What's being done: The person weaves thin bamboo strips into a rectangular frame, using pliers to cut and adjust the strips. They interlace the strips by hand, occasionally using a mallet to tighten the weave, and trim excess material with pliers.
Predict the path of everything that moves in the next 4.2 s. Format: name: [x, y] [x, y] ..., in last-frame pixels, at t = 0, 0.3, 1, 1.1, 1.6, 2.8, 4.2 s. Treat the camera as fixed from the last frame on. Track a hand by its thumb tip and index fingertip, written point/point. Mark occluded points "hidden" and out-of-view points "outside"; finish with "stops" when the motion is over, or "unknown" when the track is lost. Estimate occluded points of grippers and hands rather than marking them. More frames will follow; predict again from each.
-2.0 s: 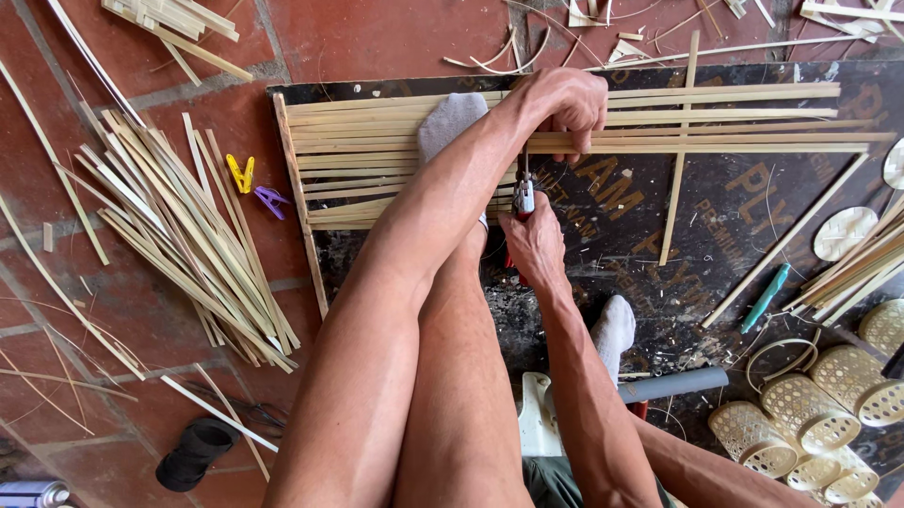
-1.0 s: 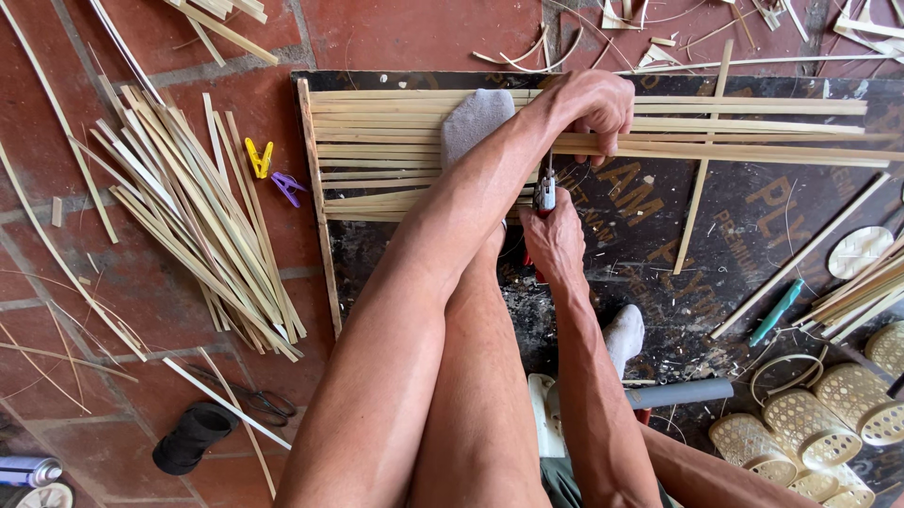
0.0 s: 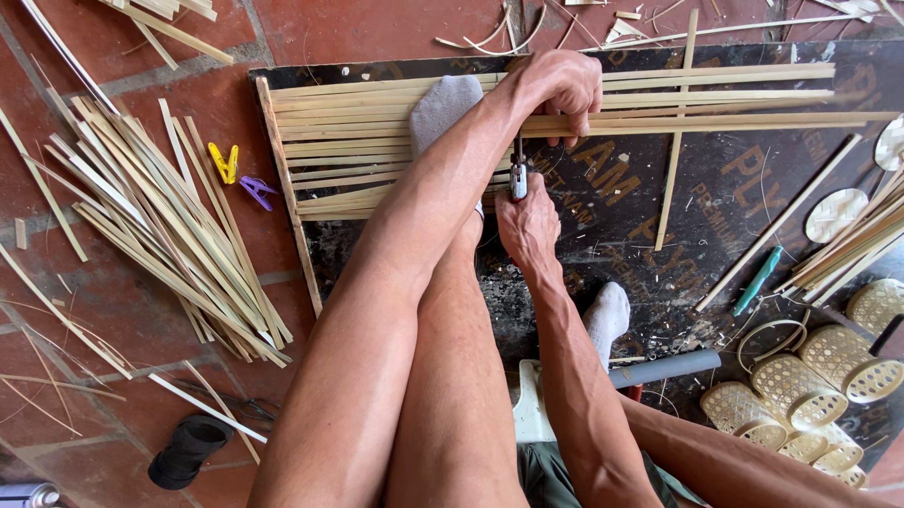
red-handled cutting pliers: [518, 182] [521, 185] [634, 176] [639, 169] [630, 153] [522, 150] [574, 191]
small bunch of long bamboo strips: [706, 123] [714, 78] [162, 206] [186, 216] hidden hidden hidden
small bunch of long bamboo strips: [685, 86] [685, 86] [685, 86] [685, 86] [685, 86] [703, 86] outside
left hand: [590, 134]/[593, 117] [599, 115]/[603, 111] [236, 271]/[232, 264] [246, 276]/[240, 269] [457, 110]/[451, 65] [585, 110]/[582, 99] [520, 37]/[524, 24]
right hand: [503, 192]/[520, 190] [507, 202]/[512, 206] [655, 190]/[620, 170] [660, 179]/[623, 160] [639, 173]/[620, 148] [509, 170]/[520, 163] [554, 208]/[555, 217]

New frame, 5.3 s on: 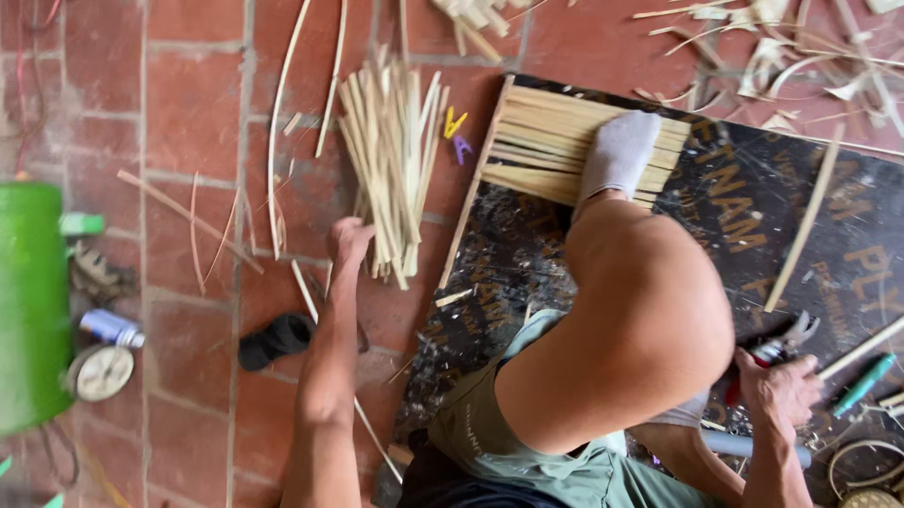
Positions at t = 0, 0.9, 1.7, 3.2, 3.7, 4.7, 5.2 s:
red-handled cutting pliers: [770, 351] [768, 312] stops
left hand: [378, 222]/[370, 226] [651, 255]/[657, 241] [657, 91]/[657, 92] [543, 182]/[531, 151] stops
right hand: [733, 350]/[810, 361] outside/[822, 482] [682, 98]/[683, 65] [658, 119]/[651, 103] [657, 106]/[649, 93] [600, 151]/[606, 114] [598, 146]/[601, 109]

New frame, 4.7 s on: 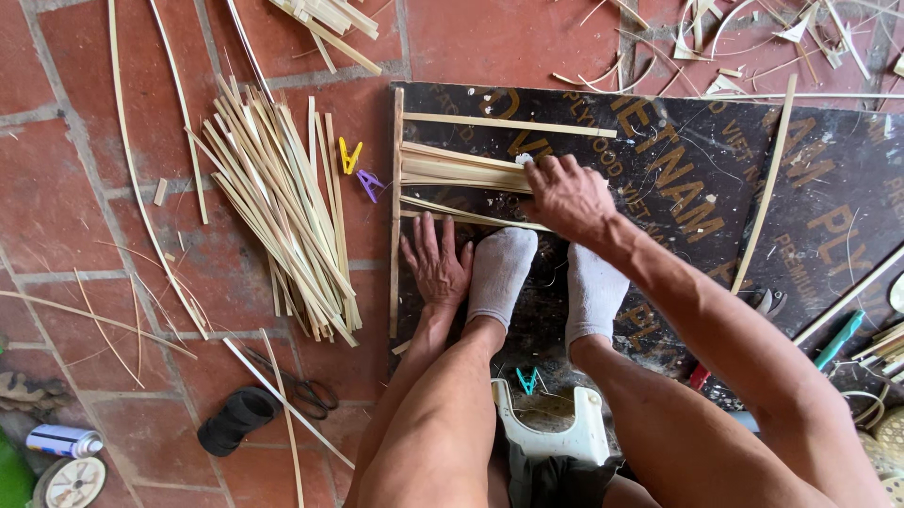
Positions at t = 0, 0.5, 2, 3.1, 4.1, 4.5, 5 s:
bunch of short bamboo strips: [497, 172] [495, 182] [522, 200] outside hidden hidden hidden
large bundle of bamboo strips: [282, 214] [282, 214] [282, 214] [282, 214] [293, 192] [298, 194] [282, 236]
left hand: [469, 243]/[446, 214] [469, 243]/[448, 215] [463, 252]/[445, 224] [471, 256]/[452, 231] [305, 233]/[243, 247] [337, 243]/[270, 231] [318, 262]/[286, 250]
right hand: [527, 210]/[525, 163] [523, 203]/[517, 160] [553, 216]/[563, 206] outside [612, 225]/[609, 218] [607, 219]/[607, 215] [615, 222]/[611, 219]

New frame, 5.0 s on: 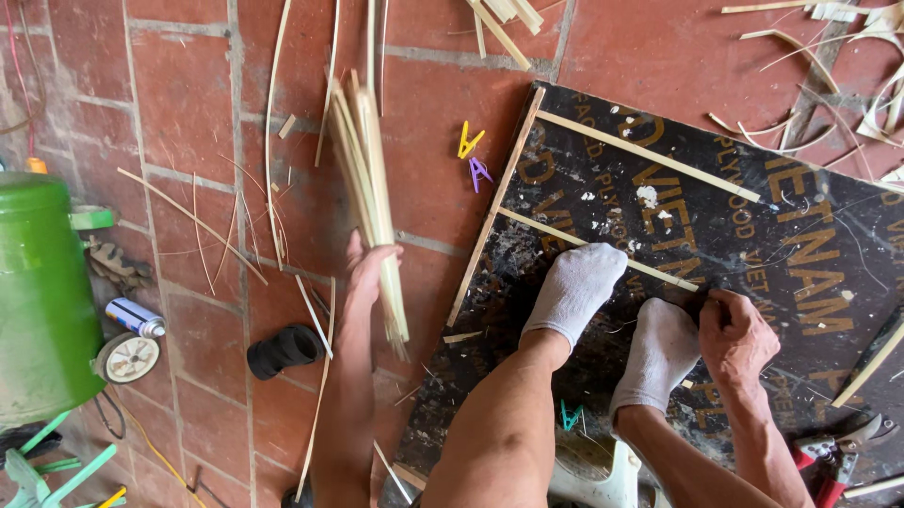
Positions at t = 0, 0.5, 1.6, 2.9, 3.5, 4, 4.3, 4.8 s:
large bundle of bamboo strips: [371, 209] [341, 308] outside outside stops
short bamboo strip: [648, 155] [648, 155] [648, 155] [648, 155] [648, 155] [644, 146] [706, 178] [712, 187]
short bamboo strip: [593, 247] [593, 247] [593, 247] [593, 247] [593, 247] [593, 247] [593, 247] [643, 238]
long thin bamboo strip: [383, 49] [383, 49] [383, 49] [383, 49] [383, 49] [433, 38] [422, 56] [526, 66]
left hand: [396, 244]/[370, 222] [368, 302]/[354, 303] [615, 296]/[618, 278] [515, 270]/[511, 263] [390, 89]/[369, 82] [408, 149]/[406, 147] [410, 189]/[407, 188] [491, 238]/[490, 226]
right hand: [717, 302]/[713, 296] [715, 305]/[717, 296] outside outside [799, 309]/[805, 303] [686, 167]/[697, 160] [737, 223]/[735, 226] [682, 267]/[686, 262]

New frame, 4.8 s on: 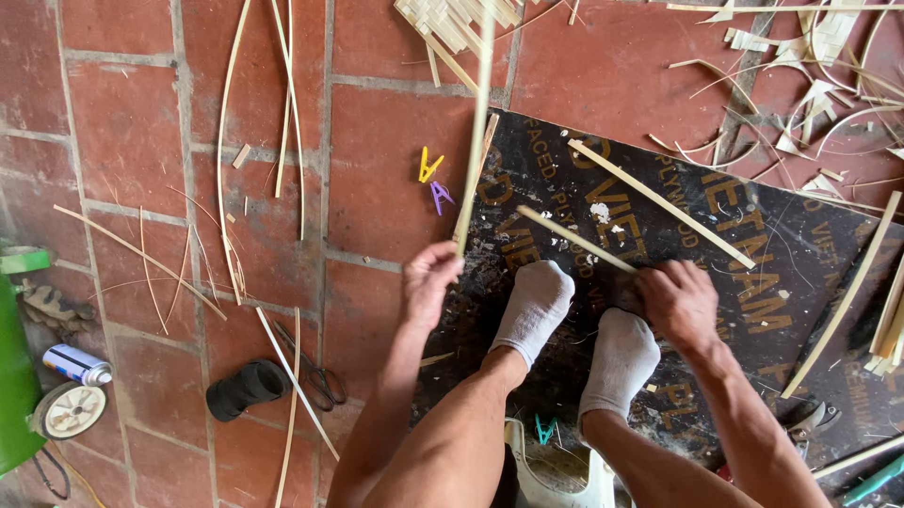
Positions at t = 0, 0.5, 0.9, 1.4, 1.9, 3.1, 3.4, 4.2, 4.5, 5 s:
short bamboo strip: [600, 253] [625, 256] [633, 261] [648, 270] stops
long thin bamboo strip: [482, 106] [492, 132] [497, 108] [521, 112] [644, 221] [765, 268] [731, 205] [752, 148] [754, 171] [762, 169]
long thin bamboo strip: [295, 113] [295, 113] [295, 113] [295, 113] [295, 113] [295, 113] [295, 113] [295, 113] [269, 63] [320, 112]
long thin bamboo strip: [287, 99] [287, 99] [287, 99] [287, 99] [287, 99] [287, 99] [287, 99] [287, 99] [271, 59] [328, 94]
left hand: [459, 261]/[457, 250] [452, 273]/[453, 266] [462, 275]/[456, 260] [491, 274]/[493, 267] [491, 341]/[490, 341] [399, 363]/[402, 359] [469, 330]/[477, 326] [338, 162]/[296, 150] [301, 153]/[289, 153] [375, 192]/[369, 182]
right hand: [637, 278]/[640, 273] [623, 266]/[621, 254] [627, 272]/[628, 258] [641, 278]/[641, 265] [645, 205]/[640, 206] outside [800, 214]/[780, 202] [727, 215]/[724, 212] [743, 207]/[742, 205] [759, 180]/[763, 174]

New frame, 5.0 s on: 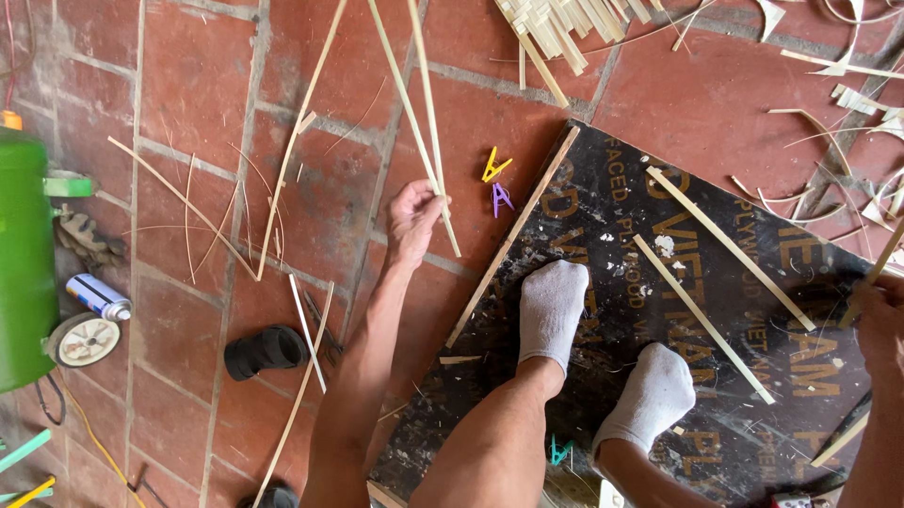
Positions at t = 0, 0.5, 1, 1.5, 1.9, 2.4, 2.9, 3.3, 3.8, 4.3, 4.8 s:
long thin bamboo strip: [883, 257] outside outside stops
long thin bamboo strip: [407, 106] [402, 112] [485, 124] [691, 279] [764, 266] [794, 289] [839, 378] [880, 209] [874, 250] [903, 209] [882, 206]
long thin bamboo strip: [427, 92] [455, 101] [488, 112] [488, 112] [488, 112] [488, 112] [488, 112] [488, 112] [488, 112] [485, 101] [492, 113]
left hand: [442, 195]/[439, 184] [434, 196]/[429, 192] [492, 235]/[494, 227] [589, 325]/[592, 328] [620, 321]/[619, 327] [607, 335]/[604, 345] [514, 325]/[513, 329] [618, 322]/[628, 315] [622, 302]/[622, 301] [468, 167]/[451, 163] [501, 198]/[503, 195]
right hand: [852, 260]/[855, 253] outside [838, 267]/[835, 263] [704, 260]/[689, 265] [668, 297]/[657, 297] [754, 288]/[738, 290] outside [810, 322]/[794, 315] [769, 306]/[771, 298] [785, 308]/[781, 299] [758, 315]/[753, 307]

